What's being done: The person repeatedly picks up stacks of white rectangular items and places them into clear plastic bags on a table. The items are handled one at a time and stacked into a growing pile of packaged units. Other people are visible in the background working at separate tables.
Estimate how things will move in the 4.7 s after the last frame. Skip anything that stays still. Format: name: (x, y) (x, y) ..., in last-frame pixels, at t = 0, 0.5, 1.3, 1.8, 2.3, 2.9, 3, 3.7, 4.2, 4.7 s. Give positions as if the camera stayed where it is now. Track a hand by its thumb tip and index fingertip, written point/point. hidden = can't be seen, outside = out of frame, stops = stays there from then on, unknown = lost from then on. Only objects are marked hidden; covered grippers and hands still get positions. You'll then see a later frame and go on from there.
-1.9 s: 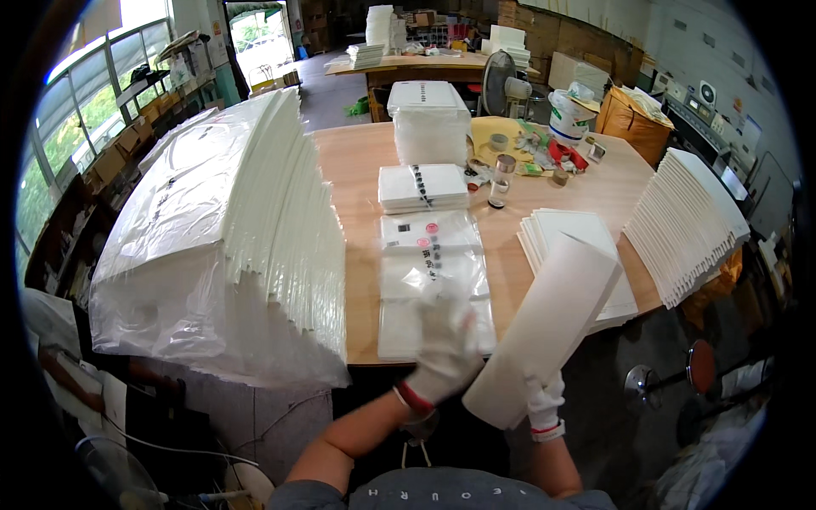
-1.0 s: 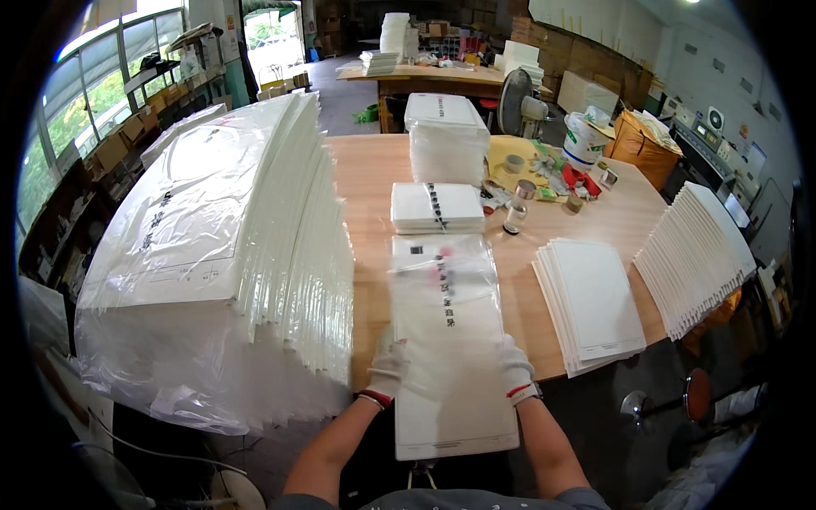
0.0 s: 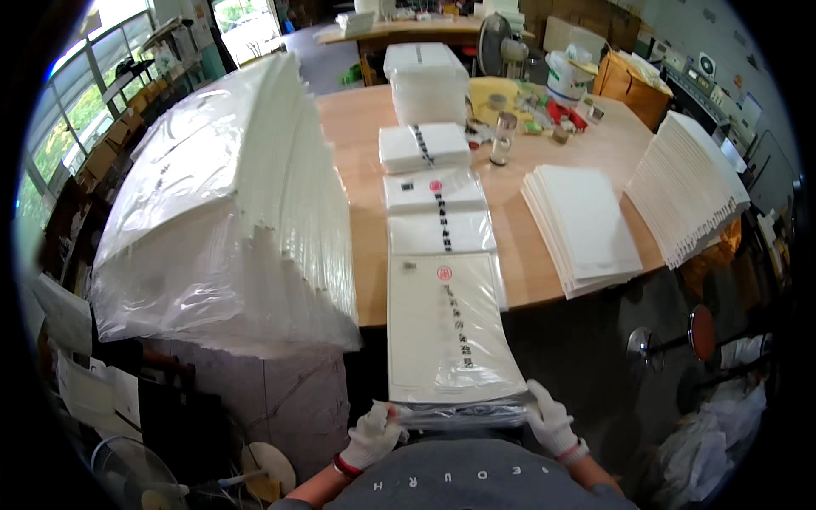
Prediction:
white paper booklet: (449, 326) (444, 269) (180, 141) stops
clear printed plastic bag: (451, 334) (444, 278) (175, 152) stops
white paper booklet: (588, 222) (588, 222) (588, 222) (588, 222) (588, 222) (588, 222) (588, 222) (545, 304) (547, 285) (462, 313)
clear printed plastic bag: (440, 223) (440, 223) (440, 223) (443, 238) (441, 234) (448, 245) (454, 243) (447, 244) (443, 244) (441, 249)
left hand: (396, 424)/(394, 422) (422, 428)/(424, 415) (362, 345)/(361, 342) (450, 270)/(444, 271) (438, 227)/(437, 226) (450, 264)/(443, 233) (447, 263)/(442, 231) (506, 336)/(511, 315) (461, 266)/(444, 230) (481, 304)/(486, 284)
right hand: (526, 415)/(522, 394) (479, 348)/(476, 332) (379, 388)/(368, 388) (462, 330)/(455, 333) (474, 269)/(482, 263) (537, 285)/(541, 270) (571, 267)/(582, 248) (587, 317)/(568, 320) (542, 343)/(546, 326) (499, 288)/(514, 267)

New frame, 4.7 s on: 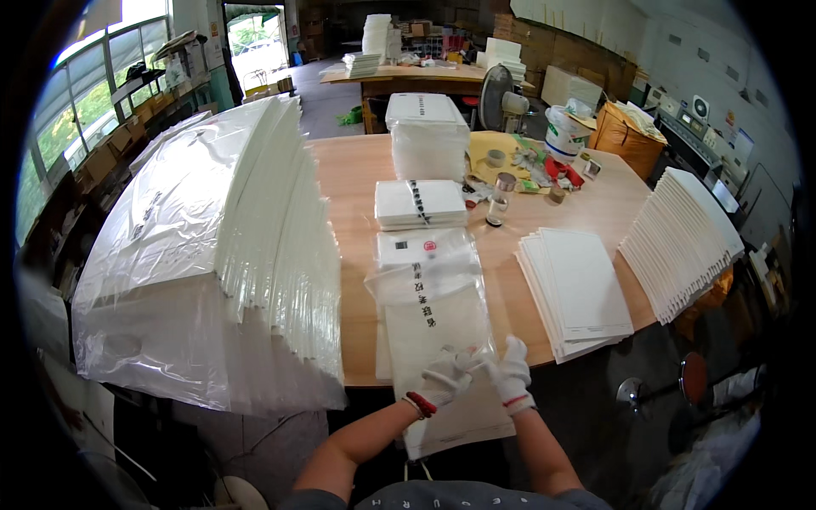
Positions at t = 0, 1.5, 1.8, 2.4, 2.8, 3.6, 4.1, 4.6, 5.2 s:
white paper booklet: (449, 376) (440, 395) (455, 409) (181, 146) (174, 183) stops
clear printed plastic bag: (431, 312) (442, 405) (458, 420) (174, 163) (168, 195) stops
white paper booklet: (583, 283) (583, 283) (583, 283) (583, 283) (583, 283) (583, 283) (583, 283) (588, 288) (600, 310)
left hand: (469, 371)/(475, 352) (388, 482)/(389, 478) (436, 466)/(439, 465) (60, 276)/(60, 271) (306, 398)/(302, 386) (426, 306)/(428, 311) (454, 293)/(449, 277) (453, 350)/(453, 330) (523, 371)/(534, 375)
right hand: (488, 355)/(504, 334) (510, 478)/(510, 460) (539, 439)/(535, 427) (247, 212)/(234, 221) (362, 452)/(351, 445) (460, 345)/(459, 338) (436, 335)/(435, 324) (572, 326)/(577, 314) (575, 350)/(579, 351)

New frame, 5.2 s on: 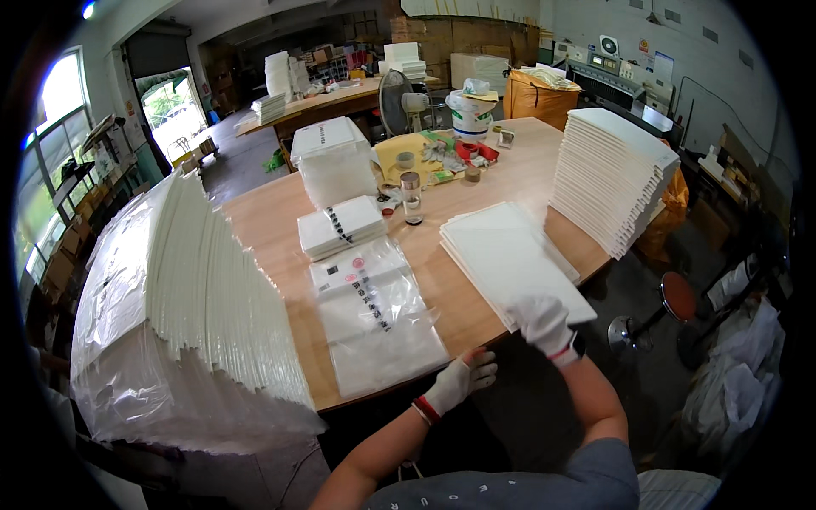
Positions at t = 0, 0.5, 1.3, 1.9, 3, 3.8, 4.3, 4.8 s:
white paper booklet: (523, 270) (483, 352) (456, 360) (428, 347) (400, 405) (402, 378) (115, 272) (115, 279)
clear printed plastic bag: (376, 319) (376, 319) (363, 311) (354, 317) (397, 394) (407, 386) (112, 288) (114, 289)
left hand: (472, 351)/(487, 351) (465, 404)/(451, 373) (384, 330)/(392, 324) (376, 313)/(377, 303) (373, 466)/(366, 463) (409, 470)/(403, 462) unknown
right hand: (512, 316)/(517, 316) (505, 359)/(491, 358) (490, 395)/(489, 384) (464, 375)/(462, 364) (471, 445)/(468, 410) (454, 420)/(443, 413) (152, 309)/(159, 305) (391, 447)/(389, 450)

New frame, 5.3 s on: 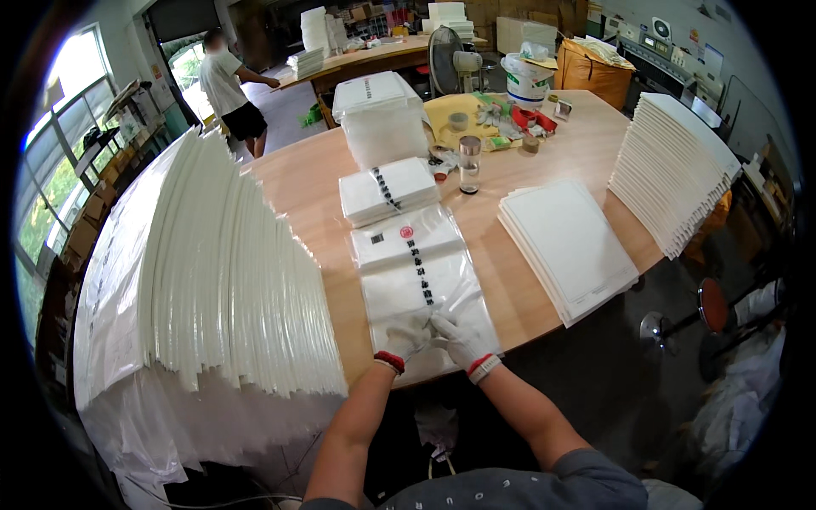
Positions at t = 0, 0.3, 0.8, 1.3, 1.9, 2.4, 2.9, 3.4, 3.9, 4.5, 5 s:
white paper booklet: (573, 245) (573, 245) (573, 245) (576, 243) (537, 340) (557, 323) (463, 349) (455, 377) (452, 403) (450, 372) (103, 220)
clear printed plastic bag: (421, 287) (417, 290) (417, 296) (424, 302) (424, 302) (419, 302) (426, 289) (439, 310) (454, 399) (455, 376) (103, 242)
left hand: (433, 317)/(426, 317) (403, 284)/(405, 289) (428, 317)/(417, 291) (492, 373)/(495, 361) (513, 405)/(507, 367) (441, 313)/(441, 298) (472, 332)/(466, 314) (393, 359)/(388, 353) (418, 491)/(416, 485) (467, 483)/(462, 482) unknown
right hand: (436, 327)/(434, 328) (465, 329)/(467, 315) (452, 360)/(446, 345) (572, 295)/(571, 286) (555, 364)/(540, 354) (544, 390)/(551, 367) (481, 325)/(502, 298) (491, 340)/(487, 316) (515, 477)/(509, 453) (501, 429)/(491, 420) (125, 313)/(150, 295)

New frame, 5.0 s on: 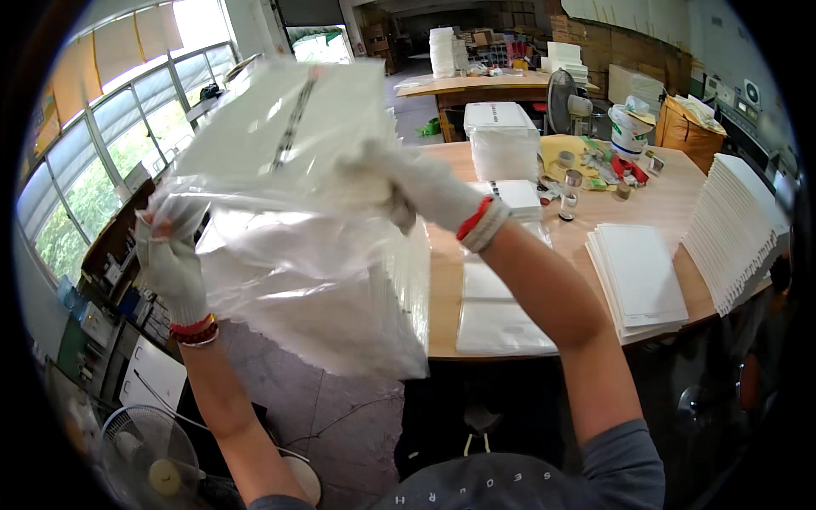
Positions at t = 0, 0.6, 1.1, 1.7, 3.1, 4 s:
white paper booklet: (291, 134) (284, 172) stops
clear printed plastic bag: (284, 149) (280, 181) stops
white paper booklet: (641, 274) (641, 274) (641, 274) (641, 274) (594, 351) (592, 334)
clear printed plastic bag: (497, 300) (497, 300) (513, 276) (519, 273) (509, 292) (508, 292)
left hand: (153, 235)/(155, 225) (501, 338)/(498, 330) (515, 307)/(512, 310) (523, 275)/(522, 258) (561, 385)/(564, 360) (531, 293)/(538, 293)
right hand: (360, 171)/(353, 181) (492, 397)/(481, 399) (525, 315)/(517, 317) (504, 303)/(503, 297) (625, 372)/(607, 372) (601, 384)/(601, 375)

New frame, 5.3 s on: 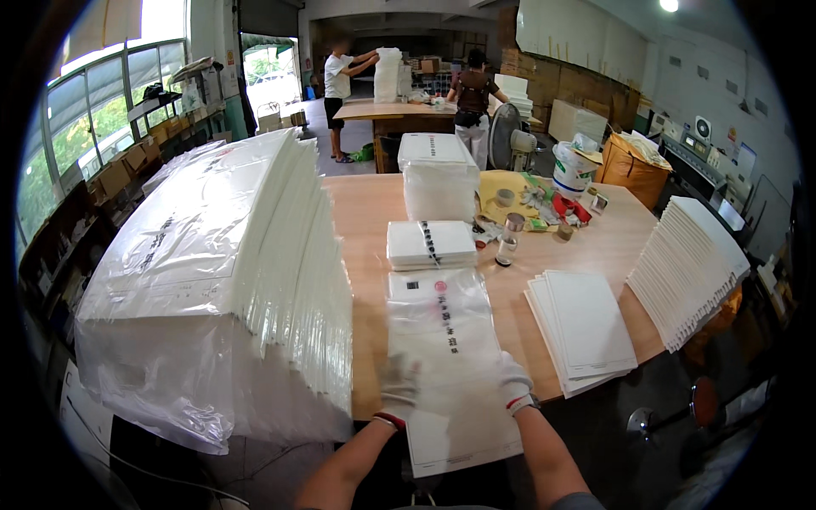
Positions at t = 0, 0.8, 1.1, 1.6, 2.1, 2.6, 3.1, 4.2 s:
white paper booklet: (459, 395) (450, 450) (453, 445) (465, 364) (186, 218) (173, 224) stops
clear printed plastic bag: (445, 338) (450, 449) (453, 450) (466, 381) (177, 236) (167, 236) stops
left hand: (421, 382)/(421, 369) outside (401, 505)/(395, 501) outside (70, 320)/(77, 317) (432, 391)/(429, 382) (446, 375)/(439, 377) (457, 359)/(453, 337)
right hand: (495, 366)/(502, 362) outside/(491, 497) (530, 508)/(528, 488) (493, 433)/(484, 419) (241, 301)/(230, 273) (420, 470)/(403, 465) (460, 433)/(453, 428) (512, 396)/(514, 380)

